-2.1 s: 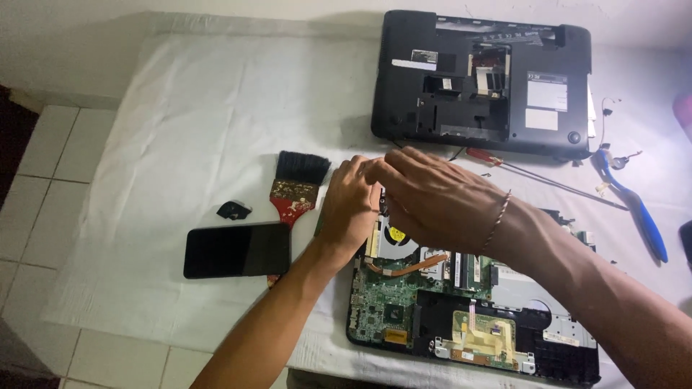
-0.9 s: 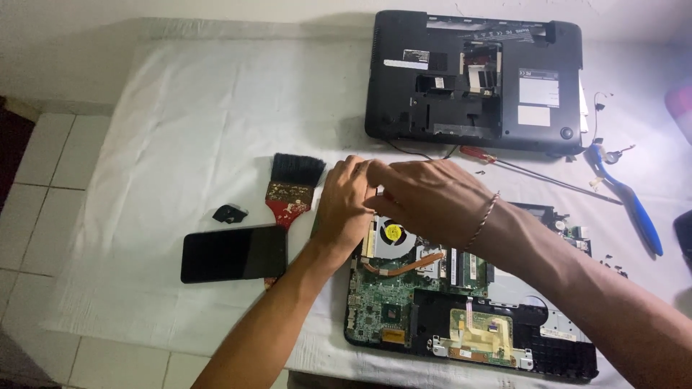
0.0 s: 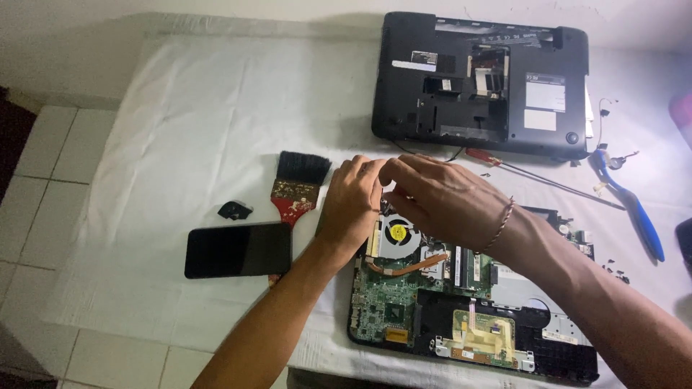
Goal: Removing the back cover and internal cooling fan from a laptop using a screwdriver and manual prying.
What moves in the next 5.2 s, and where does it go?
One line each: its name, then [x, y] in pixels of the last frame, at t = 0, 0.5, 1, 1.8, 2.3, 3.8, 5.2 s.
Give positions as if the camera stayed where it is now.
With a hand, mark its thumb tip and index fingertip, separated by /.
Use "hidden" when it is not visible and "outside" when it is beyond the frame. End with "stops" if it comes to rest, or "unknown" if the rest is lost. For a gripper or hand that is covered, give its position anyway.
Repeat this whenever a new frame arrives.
small red and black screwdriver: hidden hidden [393, 199] [449, 185] [513, 186] [535, 223] [667, 278]
left hand: [380, 174]/[385, 159] [380, 178]/[382, 164] [383, 178]/[380, 164] [398, 187]/[407, 178] [432, 204]/[424, 205] [470, 214]/[462, 213] [422, 184]/[421, 180]
right hand: [393, 198]/[384, 185] [396, 198]/[390, 188] [386, 214]/[385, 184] [456, 191]/[455, 178] [525, 186]/[521, 175] [513, 223]/[515, 213] [632, 266]/[646, 250]

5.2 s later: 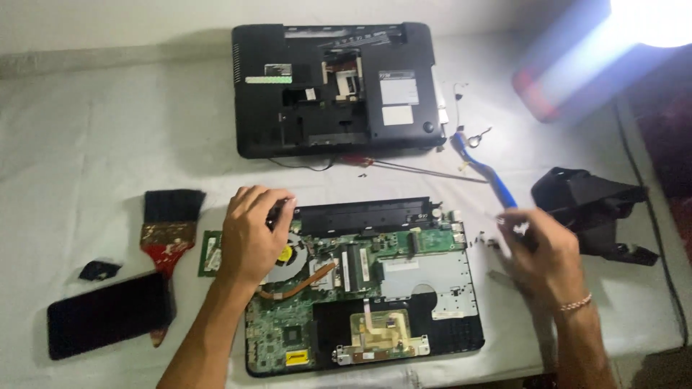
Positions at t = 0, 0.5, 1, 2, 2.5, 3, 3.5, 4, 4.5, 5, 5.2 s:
small red and black screwdriver: [523, 238] [534, 258] [516, 275] [505, 283] [505, 283] [483, 274] [352, 258] [340, 257] hidden hidden hidden
left hand: [292, 201]/[292, 197] [287, 203]/[287, 197] [336, 265]/[324, 234] [355, 296]/[351, 243] [352, 296]/[348, 241] [326, 301]/[324, 240] [323, 299]/[316, 243] [316, 292]/[316, 246] [318, 294]/[312, 247] [317, 296]/[303, 258] [305, 254]/[305, 251]
right hand: [498, 233]/[505, 217] [517, 239]/[521, 231] [505, 255]/[504, 254] [489, 267]/[488, 267] [487, 267]/[485, 266] [472, 269]/[469, 244] [359, 267]/[360, 260] [346, 267]/[344, 264] [325, 261]/[352, 253] [334, 251]/[331, 232] [341, 256]/[308, 248]

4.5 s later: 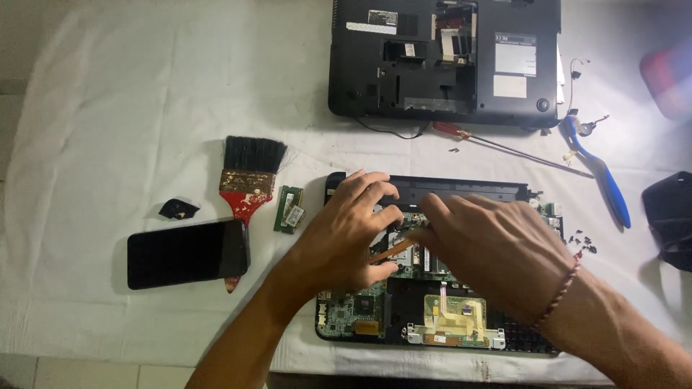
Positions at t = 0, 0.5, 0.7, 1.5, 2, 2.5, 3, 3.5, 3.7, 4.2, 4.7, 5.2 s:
left hand: [398, 270]/[399, 220] [399, 272]/[391, 231] [392, 227]/[392, 223] [399, 216]/[392, 209] [397, 216]/[391, 207] [397, 215]/[390, 207] stops
right hand: [413, 237]/[443, 233] [426, 228]/[424, 208] [436, 235]/[402, 221] [412, 235]/[423, 212] [428, 238]/[408, 208] [434, 227]/[405, 209] [417, 231]/[419, 211] [417, 235]/[415, 207] [438, 223]/[405, 214] [414, 247]/[415, 209] [411, 230]/[408, 217] [411, 230]/[406, 217]

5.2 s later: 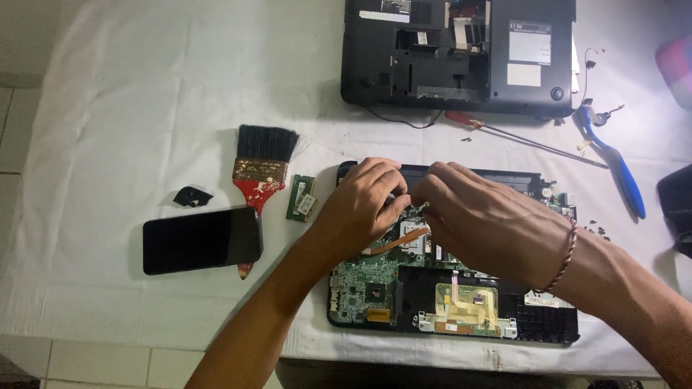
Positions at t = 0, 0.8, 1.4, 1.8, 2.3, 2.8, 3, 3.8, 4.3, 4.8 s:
small red and black screwdriver: hidden hidden hidden [414, 212] hidden hidden hidden hidden [442, 240] hidden
left hand: [408, 199]/[403, 194] [404, 202]/[402, 175] [400, 198]/[399, 182] [406, 202]/[402, 178] [407, 201]/[403, 177] [404, 200]/[401, 192] [408, 200]/[403, 194] [407, 200]/[403, 185] [410, 200]/[403, 194] [410, 199]/[403, 193]
right hand: [426, 216]/[422, 204] [404, 233]/[397, 192] [406, 221]/[408, 197] [422, 228]/[402, 196] [415, 217]/[403, 194] [410, 208]/[422, 203] [399, 215]/[433, 208] [403, 227]/[413, 194] [434, 248]/[440, 244] [423, 259]/[440, 248]

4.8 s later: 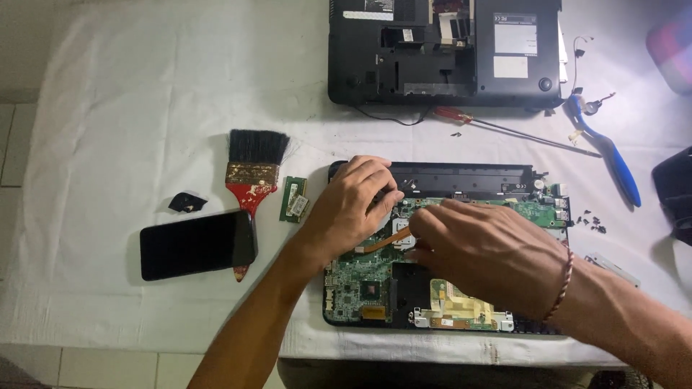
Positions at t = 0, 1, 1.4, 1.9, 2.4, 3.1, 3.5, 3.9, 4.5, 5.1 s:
small red and black screwdriver: hidden hidden hidden hidden hidden [537, 177] [562, 174] [577, 178] [577, 179] [572, 177]
laptop cooling fan with copper heat pipe: hidden hidden hidden hidden hidden [378, 222] [382, 216] [377, 207] [391, 164] [376, 211]
left hand: [400, 196]/[393, 191] [399, 196]/[393, 190] [400, 195]/[392, 192] [400, 196]/[394, 191] [402, 197]/[394, 192] [397, 251]/[396, 220] [392, 244]/[390, 233] [387, 240]/[387, 227] [378, 174]/[383, 163] [387, 254]/[386, 237]
right hand: [413, 255]/[429, 244] [428, 255]/[397, 246] [404, 268]/[417, 242] [412, 273]/[399, 239] [429, 259]/[400, 246] [545, 179]/[552, 171] [572, 176]/[576, 163] [576, 178]/[584, 167] [576, 180]/[586, 171] [570, 175]/[580, 170]

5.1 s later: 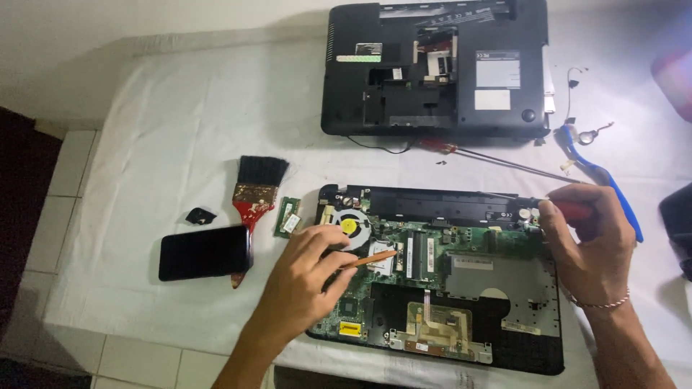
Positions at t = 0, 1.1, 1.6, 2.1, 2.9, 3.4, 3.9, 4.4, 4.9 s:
small red and black screwdriver: [546, 205] [547, 207] [540, 208] [538, 209] [539, 207] [529, 208] stops
left hand: [356, 271]/[354, 255] [332, 206]/[360, 196] [365, 202]/[349, 207] [370, 211]/[357, 207] [363, 213]/[362, 213] [354, 205]/[374, 211] [344, 248]/[368, 200] [343, 261]/[362, 215] [344, 217]/[364, 195]
right hand: [543, 204]/[555, 199] [552, 196]/[552, 202] [545, 200]/[548, 202] [540, 201]/[547, 202] [541, 198]/[546, 201] [530, 203]/[536, 203] stops

